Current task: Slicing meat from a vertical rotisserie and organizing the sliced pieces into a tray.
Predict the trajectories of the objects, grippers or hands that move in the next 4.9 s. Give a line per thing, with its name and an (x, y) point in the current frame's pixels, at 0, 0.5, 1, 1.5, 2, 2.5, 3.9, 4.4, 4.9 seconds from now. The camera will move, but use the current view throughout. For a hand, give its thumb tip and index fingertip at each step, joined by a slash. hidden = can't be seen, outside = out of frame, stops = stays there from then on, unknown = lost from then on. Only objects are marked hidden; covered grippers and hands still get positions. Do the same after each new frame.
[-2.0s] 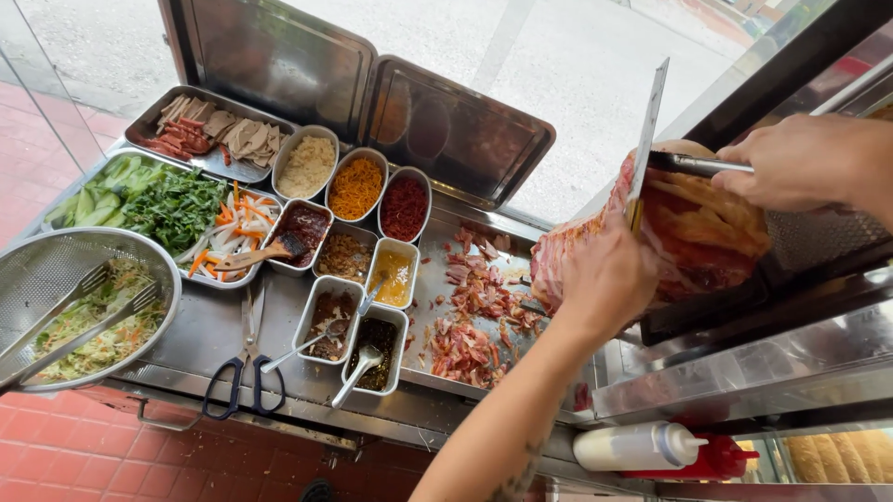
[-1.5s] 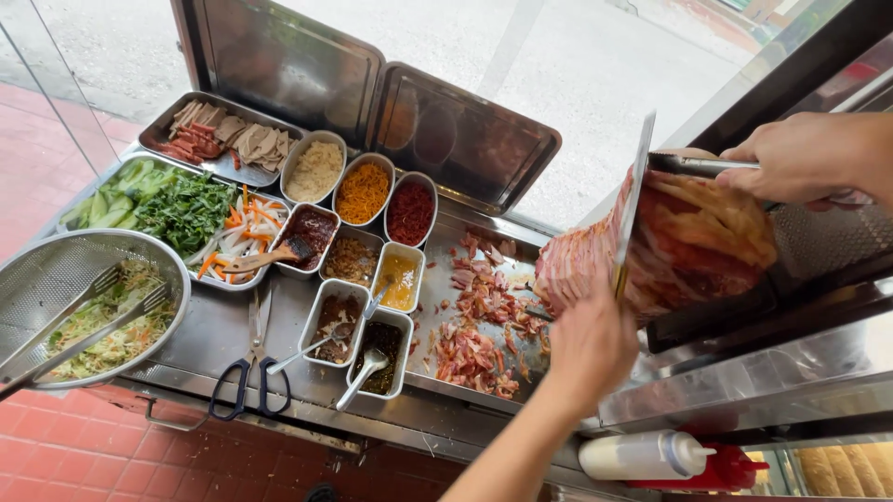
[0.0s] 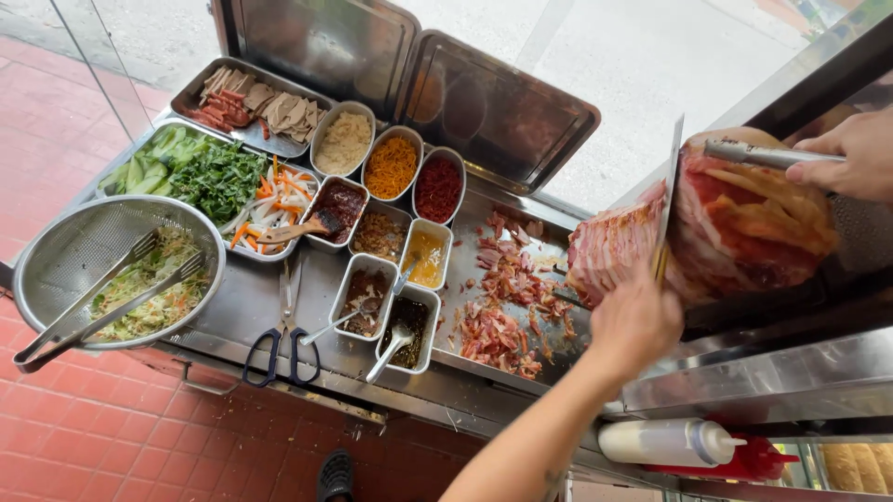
long knife with brass-colored handle: (668, 209) (647, 261) (646, 259) (640, 266) (624, 283) (617, 263) (579, 285) (581, 259) (555, 297)
steel serving tongs: (774, 158) (772, 154) (775, 167) (784, 171) (777, 181) (777, 187) (779, 198) (785, 204) (791, 219)
left hand: (660, 303)/(640, 287) (635, 344)/(614, 319) (626, 324)/(611, 316) (613, 331)/(596, 319) (601, 353)/(579, 329) (597, 319)/(579, 306) (568, 337)/(552, 329) (574, 312)/(557, 307) (542, 340)/(527, 335)
right hand: (794, 174)/(802, 156) (787, 172)/(795, 157) (782, 185)/(794, 172) (789, 188)/(805, 178) (790, 203)/(800, 180) (795, 208)/(800, 180) (801, 223)/(806, 196) (803, 236)/(815, 203) (811, 254)/(828, 224)

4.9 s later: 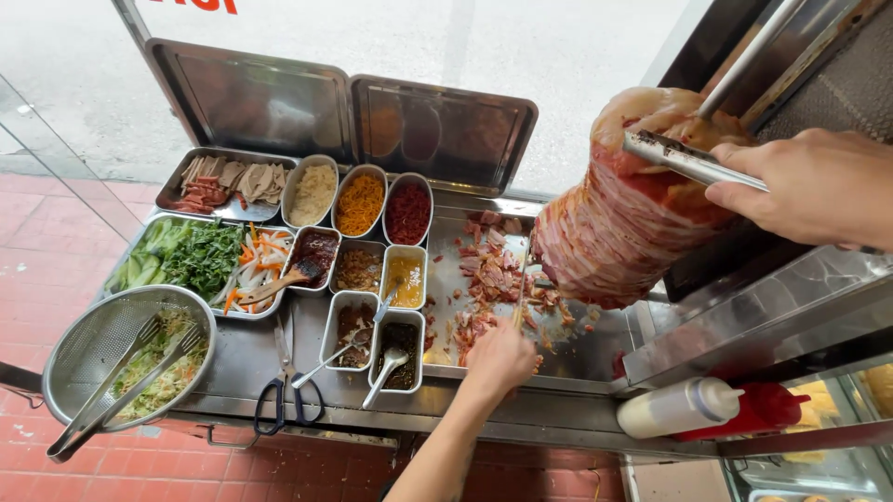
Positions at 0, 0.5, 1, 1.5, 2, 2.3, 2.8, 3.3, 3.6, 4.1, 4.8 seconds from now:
long knife with brass-colored handle: (523, 290) (447, 290) (430, 298) (467, 322) (470, 349) (491, 335) (578, 255) (583, 160) (588, 164) (581, 153) (574, 187)
steel serving tongs: (698, 165) (615, 278) (537, 308) (520, 363) (530, 387) (554, 366) (744, 215) (669, 124) (671, 124) stops
left hand: (519, 334)/(508, 333) (434, 351)/(431, 358) (414, 356)/(413, 354) (455, 383)/(455, 381) (467, 409)/(468, 408) (484, 401)/(487, 399) (581, 341)/(582, 335) (580, 251)/(559, 221) (586, 257)/(565, 231) (584, 239)/(568, 227) (585, 273)/(568, 251)
right hand: (720, 193)/(736, 160) (617, 312)/(651, 294) (541, 334)/(551, 339) (524, 377)/(517, 385) (535, 374)/(522, 398) (565, 359)/(550, 379) (777, 250)/(793, 213) (695, 128)/(695, 108) (692, 125)/(699, 104) (701, 133)/(704, 111) (698, 137)/(700, 113)

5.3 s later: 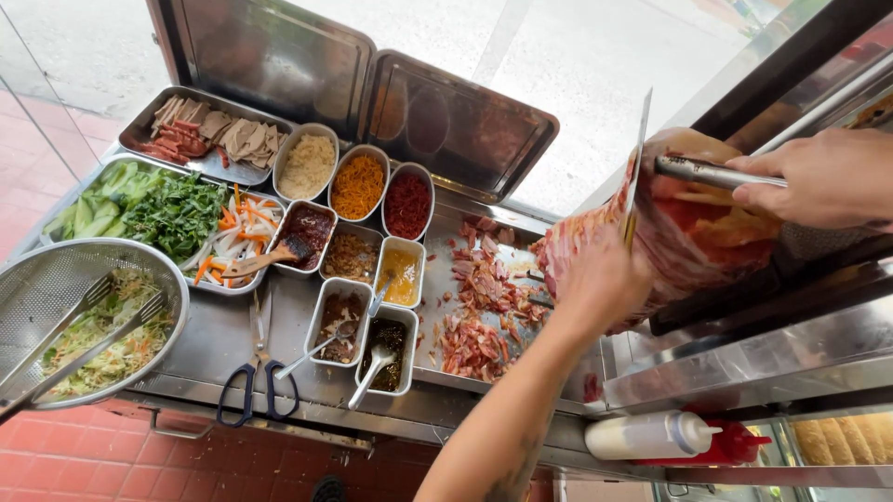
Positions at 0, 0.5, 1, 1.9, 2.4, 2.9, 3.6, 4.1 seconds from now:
long knife with brass-colored handle: (635, 179) (633, 186) (617, 256) (624, 212) (619, 217) (618, 225) (610, 223) (596, 267)
left hand: (630, 264)/(610, 245) (636, 274)/(618, 268) (621, 331)/(599, 303) (633, 294)/(613, 278) (620, 301)/(596, 275) (614, 304)/(598, 281) (606, 304)/(588, 291) (587, 328)/(562, 307)

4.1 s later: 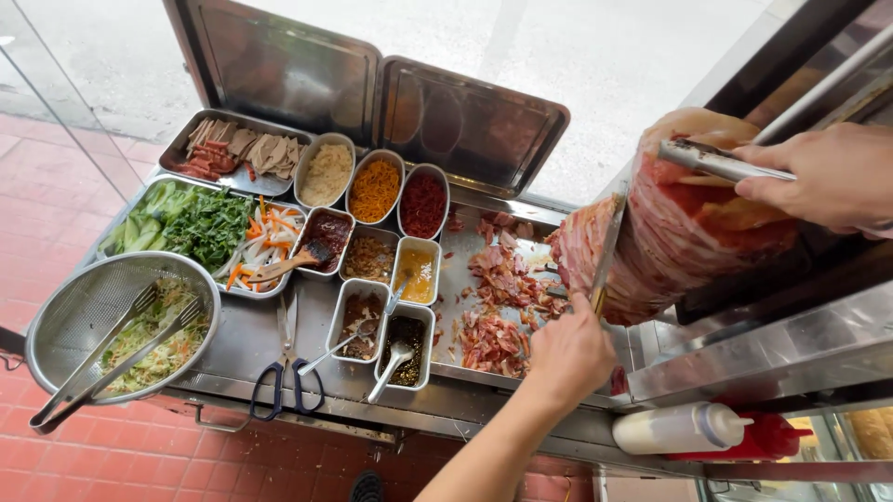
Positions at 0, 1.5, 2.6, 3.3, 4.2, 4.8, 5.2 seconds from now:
long knife with brass-colored handle: (607, 258) (600, 267) (577, 278) (565, 263) (499, 325) (464, 288) (448, 277)
steel serving tongs: (726, 166) (738, 186) (735, 192) (739, 193) (763, 222) (543, 321) (529, 303)
left hand: (598, 322)/(573, 300) (588, 331)/(569, 324) (556, 336)/(538, 316) (556, 326)/(543, 323) (491, 368)/(482, 367) (458, 345)/(452, 338) (440, 337)/(435, 336)
right hand: (747, 184)/(752, 158) (767, 211)/(758, 179) (761, 214)/(758, 179) (765, 225)/(762, 187) (797, 256)/(780, 211) (541, 345)/(553, 354) (521, 316)/(516, 324)

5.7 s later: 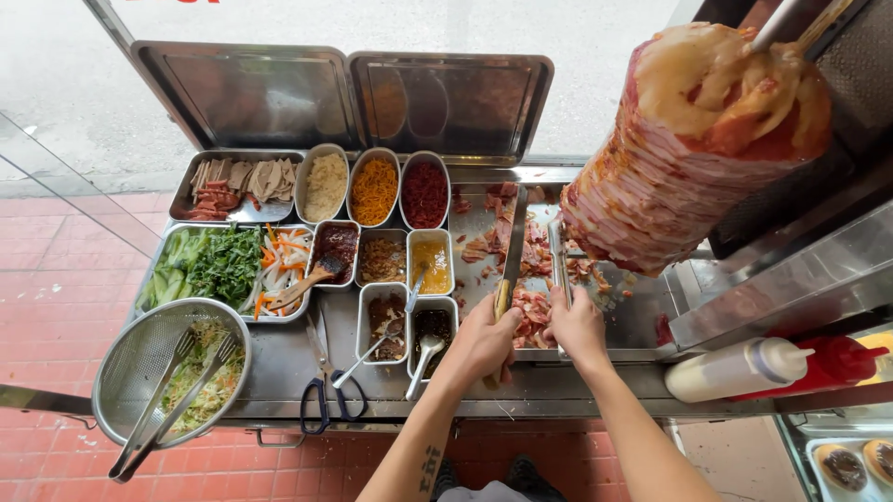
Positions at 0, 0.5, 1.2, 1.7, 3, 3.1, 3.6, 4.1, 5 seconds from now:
long knife with brass-colored handle: (512, 258) (562, 253) (573, 258) (557, 233) (487, 317) (488, 308) (616, 185) (630, 112) (632, 113)
steel serving tongs: (561, 273) (575, 277) (581, 290) (583, 313) (562, 326) (575, 321) (785, 124) (730, 31) (728, 45)
left hand: (518, 315)/(517, 317) (574, 293)/(573, 304) (593, 290)/(595, 310) (584, 260)/(575, 276) (496, 361)/(489, 372) (492, 353)/(486, 365) (625, 277)/(616, 248) (645, 223)/(613, 195) (645, 214)/(625, 197)
right hand: (553, 289)/(555, 307) (570, 293)/(565, 295) (576, 299)/(565, 302) (577, 307)/(568, 316) (557, 312)/(565, 350) (573, 306)/(577, 340) (826, 160)/(855, 115) (759, 42)/(782, 8) (756, 46)/(774, 7)

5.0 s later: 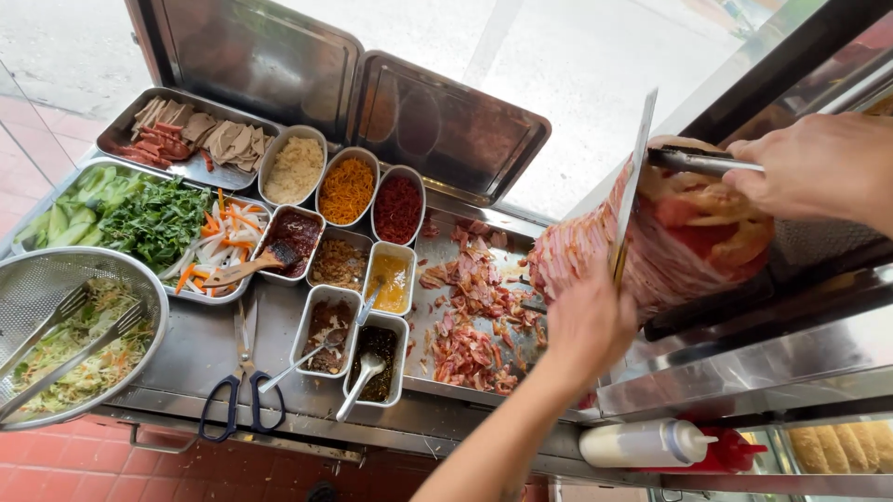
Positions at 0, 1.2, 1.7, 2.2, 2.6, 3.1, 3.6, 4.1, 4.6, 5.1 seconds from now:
long knife with brass-colored handle: (629, 195) (624, 220) (611, 250) (611, 218) (601, 237) (594, 269) (592, 280) (590, 277) (594, 257) (570, 300)
steel serving tongs: (709, 165) (709, 177) (705, 169) (713, 174) (710, 176) (708, 180) (711, 185) (714, 194) (714, 198) (712, 204)
left hand: (620, 289)/(602, 268) (626, 310)/(600, 277) (622, 333)/(600, 297) (611, 297)/(592, 277) (602, 310)/(580, 299) (584, 338)/(559, 326) (583, 350)/(555, 321) (579, 358)/(557, 337) (590, 334)/(561, 316) (558, 360)/(538, 338)
right hand: (733, 173)/(747, 147) (730, 185)/(745, 164) (728, 182)/(742, 159) (733, 190)/(745, 161) (732, 194)/(746, 166) (729, 195)/(738, 168) (731, 199)/(740, 174) (735, 213)/(744, 188) (732, 217)/(740, 192) (736, 221)/(742, 194)

